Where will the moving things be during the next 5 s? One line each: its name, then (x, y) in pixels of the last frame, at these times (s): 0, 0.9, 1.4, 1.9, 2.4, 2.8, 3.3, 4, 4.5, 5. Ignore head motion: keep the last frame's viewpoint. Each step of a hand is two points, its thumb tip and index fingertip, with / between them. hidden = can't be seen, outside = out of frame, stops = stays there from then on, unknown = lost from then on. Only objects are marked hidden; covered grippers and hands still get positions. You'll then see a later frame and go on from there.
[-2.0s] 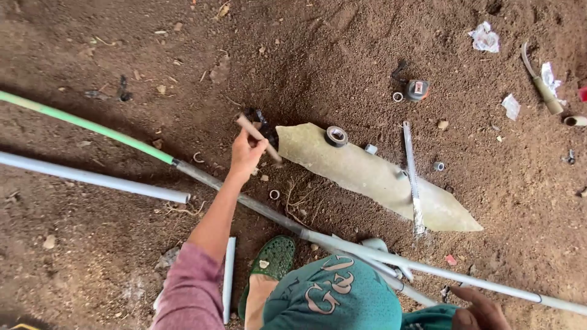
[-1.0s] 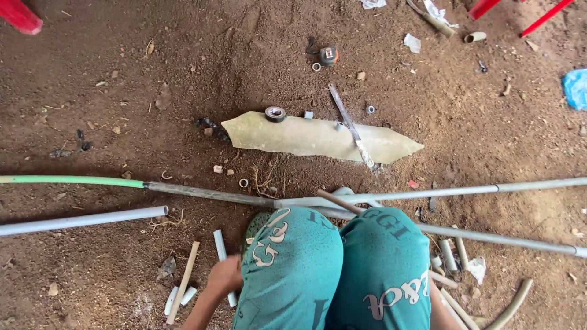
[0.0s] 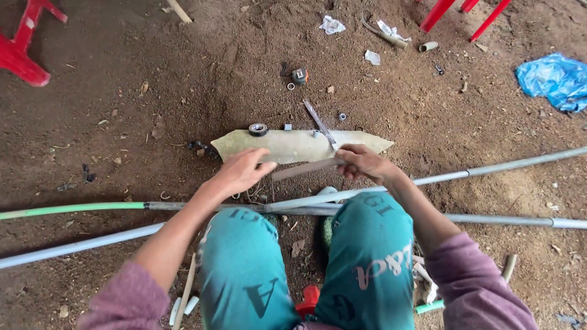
short gray-brown pipe with a deformed end: (308, 169) (290, 144) (271, 136) (285, 127) (280, 127) (279, 131) (278, 127) (273, 127) (268, 130) (290, 114)
hacksaw blade: (322, 126) (349, 114) (353, 123) (305, 148) (273, 130) (270, 131) (268, 128) (263, 129) (262, 131) (281, 112)
small gray pipe fitting: (288, 126) (288, 126) (288, 126) (288, 126) (288, 126) (288, 126) (288, 126) (288, 126) (280, 94) hidden
small gray pipe fitting: (315, 133) (315, 133) (338, 96) (345, 63) (345, 63) (343, 61) (360, 100) hidden hidden hidden
left hand: (272, 163)/(268, 155) (293, 151)/(290, 154) (277, 145)/(275, 154) (298, 142)/(297, 154) (291, 144)/(289, 156) (289, 145)/(287, 155) (288, 142)/(285, 156) (283, 142)/(280, 156) (281, 144)/(278, 157) (298, 129)/(297, 141)
right hand: (336, 151)/(334, 156) (372, 150)/(374, 138) (363, 143)/(356, 140) (314, 156)/(307, 151) (348, 74)/(355, 52) (341, 67)/(345, 57) (352, 105)/(355, 102) (296, 95)/(295, 85) (291, 98)/(292, 91) (380, 118)/(378, 116)

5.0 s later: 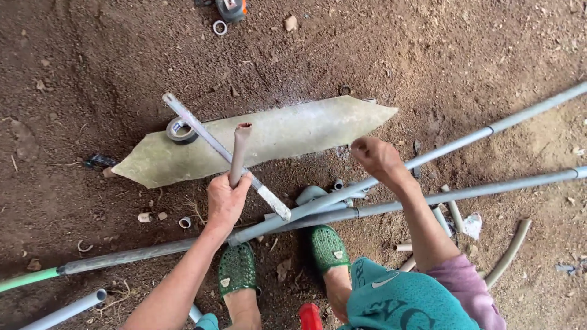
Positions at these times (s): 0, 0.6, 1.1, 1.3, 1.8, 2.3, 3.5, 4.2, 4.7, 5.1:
short gray-brown pipe with a deformed end: (238, 158) (282, 143) (263, 140) (260, 145) (264, 139) stops
hacksaw blade: (227, 156) (285, 142) (301, 126) (304, 130) (301, 118) (283, 121) (280, 116) (280, 114) (282, 119) (282, 121)
left hand: (249, 175)/(246, 192) (281, 158)/(280, 171) (259, 150)/(258, 160) (254, 155)/(253, 165) (256, 146)/(252, 156) (260, 146)/(252, 152) stops
right hand: (353, 155)/(352, 150) (278, 204)/(284, 180) (307, 183)/(302, 178) (320, 177)/(315, 176) (320, 168)/(321, 163) (313, 166)/(306, 158) (304, 155)/(306, 159) (307, 157)/(307, 159) (310, 157)/(310, 162) (309, 158)/(310, 163)

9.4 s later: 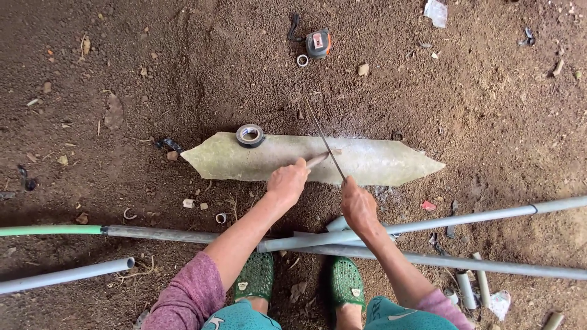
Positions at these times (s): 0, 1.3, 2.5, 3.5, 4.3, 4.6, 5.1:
right hand: (347, 187)/(344, 192) (348, 193)/(346, 196) (349, 186)/(345, 188) (351, 187)/(348, 190) (350, 181)/(349, 184) (350, 177)/(346, 179) (354, 185)/(350, 187)

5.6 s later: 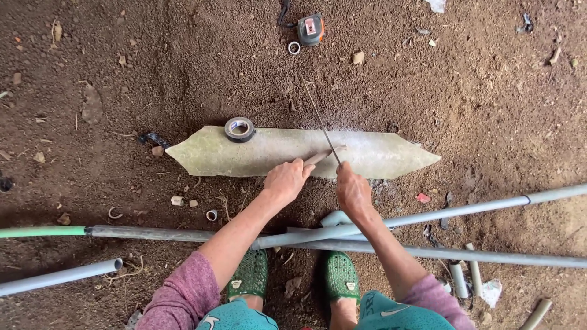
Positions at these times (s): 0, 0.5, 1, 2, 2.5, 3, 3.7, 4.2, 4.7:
hacksaw blade: (326, 134) (330, 136) (330, 139) (330, 136) (330, 136) (329, 135) (333, 147) stops
right hand: (343, 174)/(340, 178) (344, 179)/(344, 182) (346, 181)/(345, 183) (348, 178)/(345, 179) (346, 176)/(344, 180) (347, 176)/(343, 179) (351, 188)/(350, 191) (353, 189)/(348, 191) (349, 193)/(348, 193)

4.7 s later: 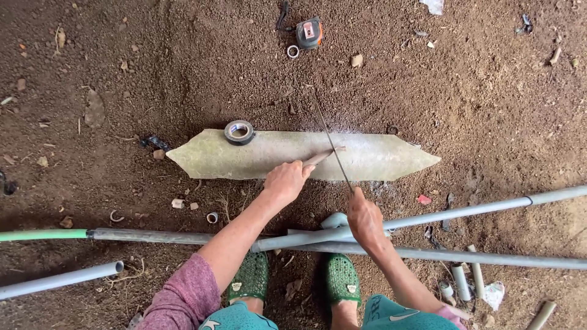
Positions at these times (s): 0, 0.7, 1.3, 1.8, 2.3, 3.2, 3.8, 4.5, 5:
short gray-brown pipe with a deformed end: (314, 160) (313, 159) (313, 160) (312, 160) (312, 160) (313, 159) (313, 159) (306, 158) (256, 133)
hacksaw blade: (335, 152) (328, 136) (327, 139) (327, 139) (326, 140) (328, 138) (330, 144) (340, 149) (431, 178)
left hand: (311, 166)/(300, 176) (311, 166)/(300, 175) (311, 166)/(300, 176) (310, 166)/(300, 175) (310, 166)/(299, 175) (310, 165)/(299, 175) (310, 166)/(299, 175) (308, 163)/(297, 172) (257, 144)/(250, 147)
right hand: (350, 196)/(349, 196) (345, 177)/(341, 178) (348, 180)/(343, 181) (346, 180)/(343, 181) (348, 181)/(343, 182) (346, 177)/(342, 178) (348, 186)/(345, 186) (351, 195)/(350, 197) (428, 223)/(420, 219)

